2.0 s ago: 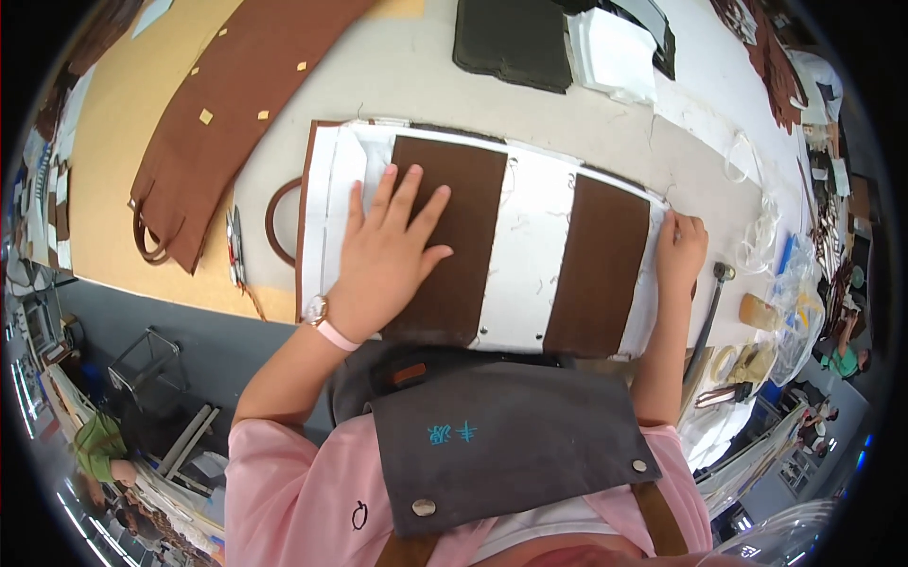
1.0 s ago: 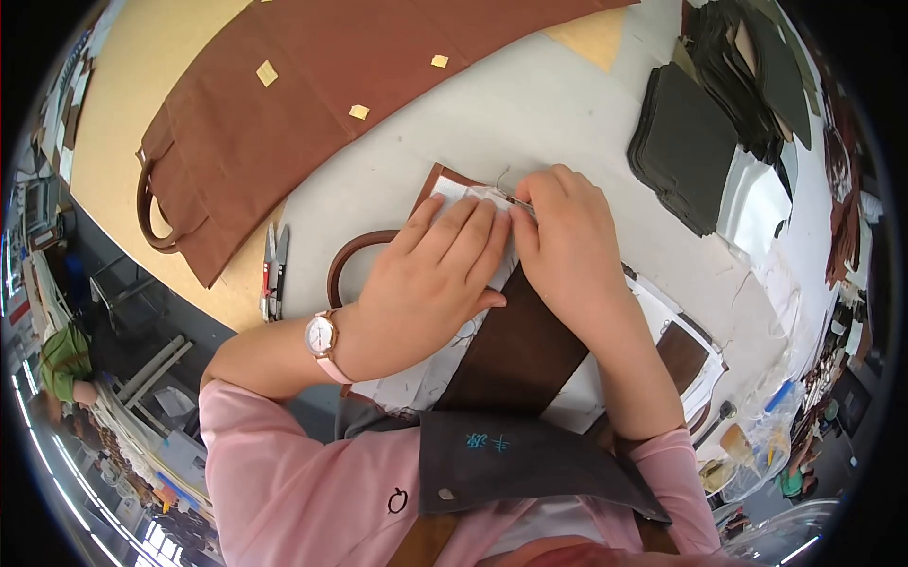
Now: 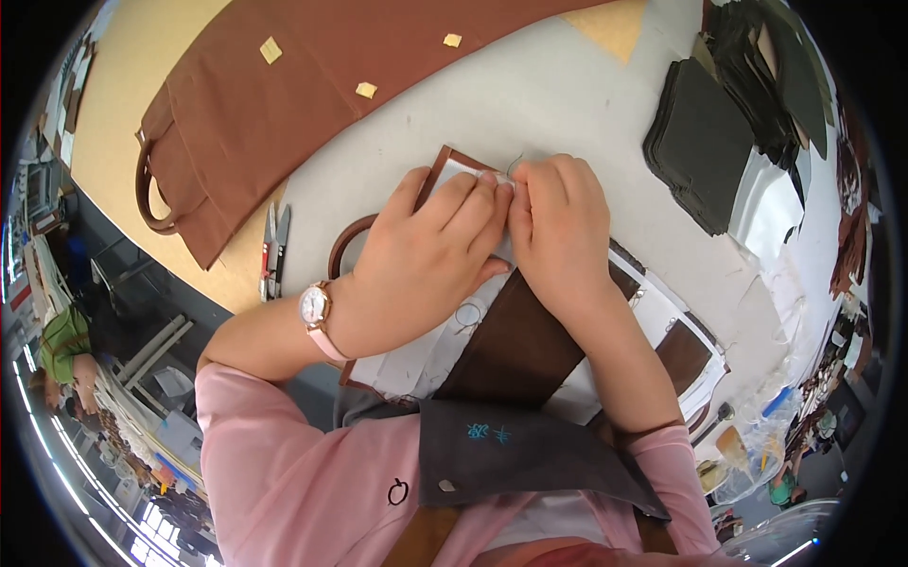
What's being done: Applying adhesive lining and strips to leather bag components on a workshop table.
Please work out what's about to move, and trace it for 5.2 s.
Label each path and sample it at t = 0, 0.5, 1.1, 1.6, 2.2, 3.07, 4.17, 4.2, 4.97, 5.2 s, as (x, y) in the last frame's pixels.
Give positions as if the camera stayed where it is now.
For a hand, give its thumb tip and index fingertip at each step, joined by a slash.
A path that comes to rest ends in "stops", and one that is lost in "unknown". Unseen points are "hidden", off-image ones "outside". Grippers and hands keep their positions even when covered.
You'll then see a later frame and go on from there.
brown leather bag panel with white lining and dark pockets: (585, 366) (588, 356) (589, 359) (589, 363) (588, 363) (579, 362) (596, 357) (595, 356) (606, 347) (611, 347)
left hand: (485, 271)/(503, 192) (486, 273)/(497, 207) (486, 268)/(497, 204) (485, 265)/(495, 201) (483, 267)/(496, 201) (476, 274)/(493, 195) (454, 235)/(479, 173) (453, 233)/(480, 172) (437, 220)/(477, 174) (445, 221)/(474, 173)
right hand: (521, 197)/(520, 184) (525, 199)/(518, 185) (526, 188)/(522, 179) (515, 162)/(513, 158) (512, 161)/(512, 159) (521, 180)/(517, 173) (511, 210)/(503, 179) (511, 211)/(503, 181) (503, 214)/(498, 191) (499, 219)/(501, 201)

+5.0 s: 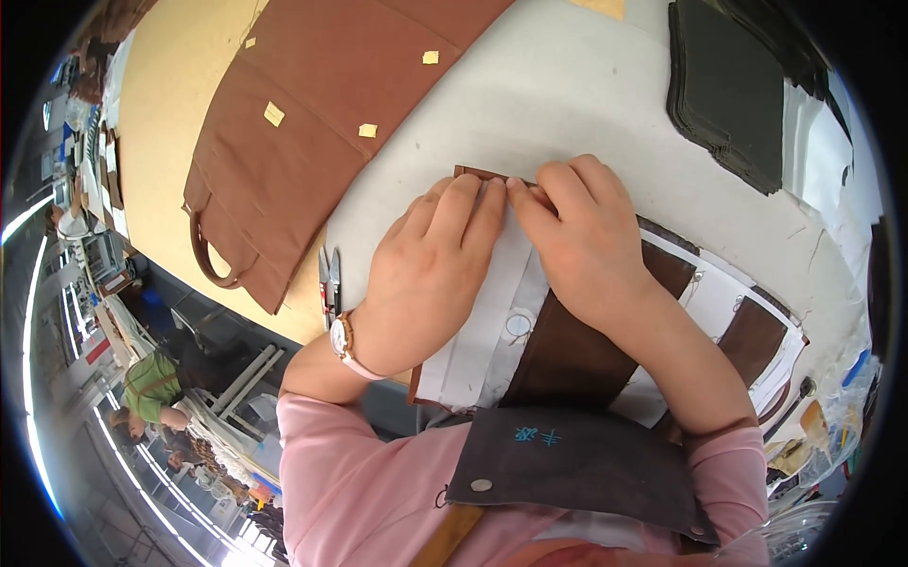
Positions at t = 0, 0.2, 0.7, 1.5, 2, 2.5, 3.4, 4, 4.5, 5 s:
brown leather bag panel with white lining and dark pockets: (661, 343) (666, 342) (675, 346) stops
left hand: (472, 235)/(498, 183) (479, 235)/(495, 183) (490, 239)/(501, 181) (508, 251)/(518, 188) (504, 243)/(516, 185) (511, 246)/(495, 186) (536, 272)/(549, 210) (525, 259)/(533, 197) (558, 280)/(525, 206) (567, 269)/(550, 198)
right hand: (537, 216)/(525, 195) (534, 223)/(530, 204) (564, 232)/(551, 202) (564, 229)/(552, 208) (564, 227)/(550, 194) (544, 229)/(534, 190) (582, 220)/(586, 207) (582, 240)/(569, 211) (602, 225)/(601, 218) (599, 222)/(601, 216)

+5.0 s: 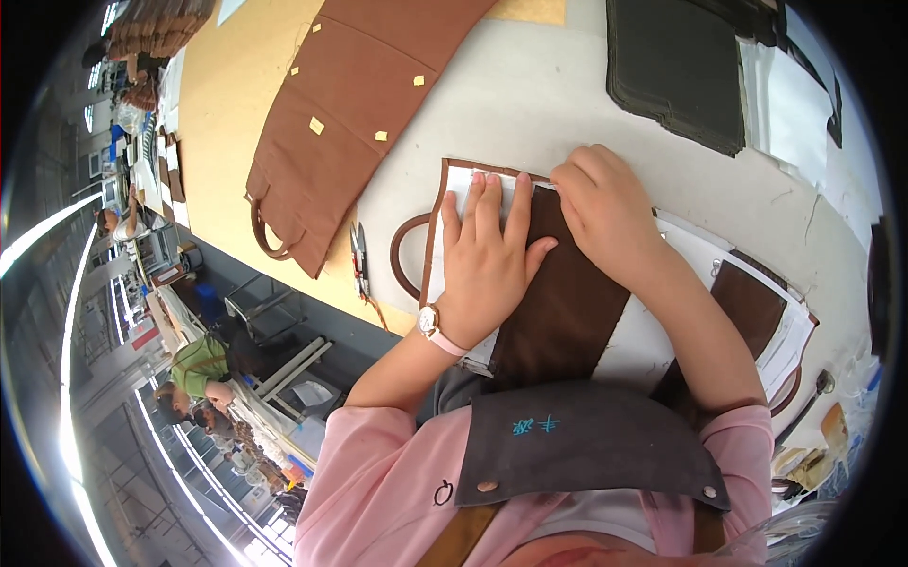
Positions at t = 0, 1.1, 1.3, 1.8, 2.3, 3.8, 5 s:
left hand: (547, 239)/(522, 178) (544, 226)/(539, 182) (547, 226)/(539, 180) (543, 222)/(538, 178) (535, 223)/(527, 179) (551, 217)/(547, 175) (593, 244)/(584, 193)
right hand: (569, 196)/(567, 190) (563, 187)/(558, 179) (561, 181)/(559, 178) (568, 183)/(559, 177) (558, 208)/(555, 198) (595, 216)/(583, 197) (629, 230)/(609, 203)

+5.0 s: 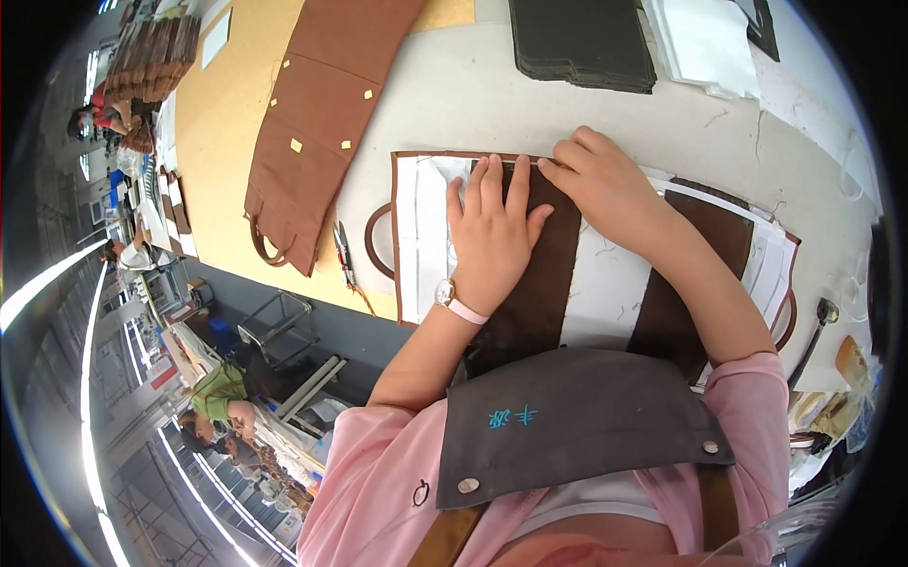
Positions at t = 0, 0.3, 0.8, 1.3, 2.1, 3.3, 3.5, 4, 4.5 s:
left hand: (541, 206)/(521, 160) (519, 198)/(491, 156) (566, 222)/(564, 168) (567, 218)/(561, 167) (574, 216)/(545, 168) (572, 211)/(573, 165) (576, 209)/(584, 167) (583, 199)/(582, 162) (596, 204)/(615, 174)
right hand: (571, 186)/(545, 165) (556, 186)/(531, 162) (583, 166)/(584, 165) (600, 192)/(583, 177) (596, 170)/(583, 155) (636, 172)/(621, 161) (637, 177)/(622, 176) (632, 188)/(617, 173) (654, 172)/(654, 172)

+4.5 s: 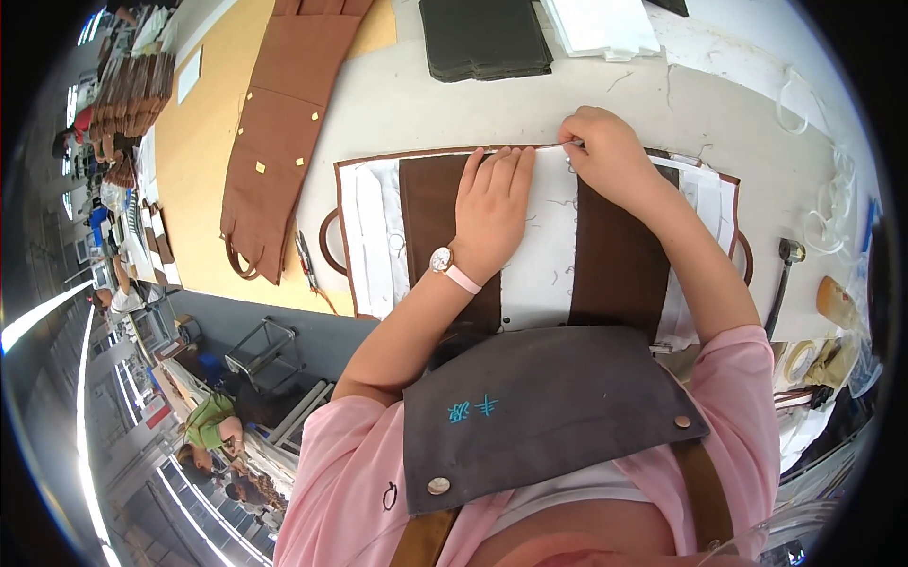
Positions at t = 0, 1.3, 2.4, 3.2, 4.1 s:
left hand: (521, 184)/(533, 153) (501, 172)/(499, 145) (546, 186)/(578, 159) (559, 182)/(568, 148) (577, 185)/(584, 156)
right hand: (572, 145)/(573, 145) (583, 155)/(561, 149) (594, 148)/(588, 146) (598, 175)/(588, 166) (633, 161)/(632, 150)

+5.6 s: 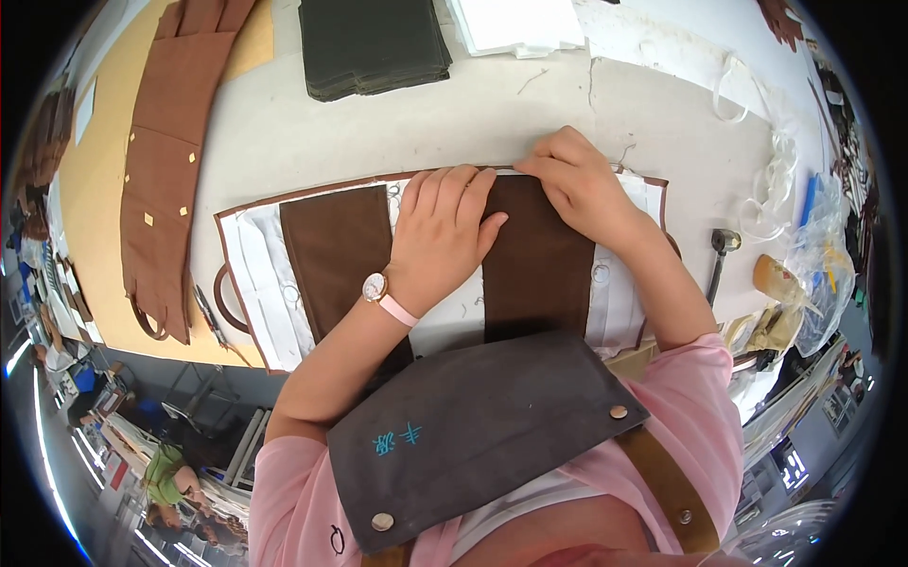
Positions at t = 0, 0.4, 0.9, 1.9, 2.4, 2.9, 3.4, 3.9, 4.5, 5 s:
brown leather bag panel with white lining and dark pockets: (445, 266) (441, 265) (444, 261) (445, 259) (443, 256) (444, 255) (448, 250) (445, 239) (447, 235) (452, 237)
left hand: (500, 219)/(504, 174) (488, 222)/(501, 179) (493, 214)/(513, 175) (504, 216)/(521, 175) (547, 222)/(581, 185) (550, 224)/(575, 185) (509, 224)/(531, 178) (558, 242)/(579, 193) (563, 227)/(582, 187) (558, 224)/(602, 188)
right hand: (545, 176)/(529, 165) (546, 201)/(527, 176) (562, 189)/(553, 177) (604, 187)/(596, 172) (593, 177)/(591, 170) (606, 197)/(589, 178) (602, 203)/(585, 179) (629, 193)/(627, 178) (625, 212)/(626, 196) (642, 200)/(648, 184)

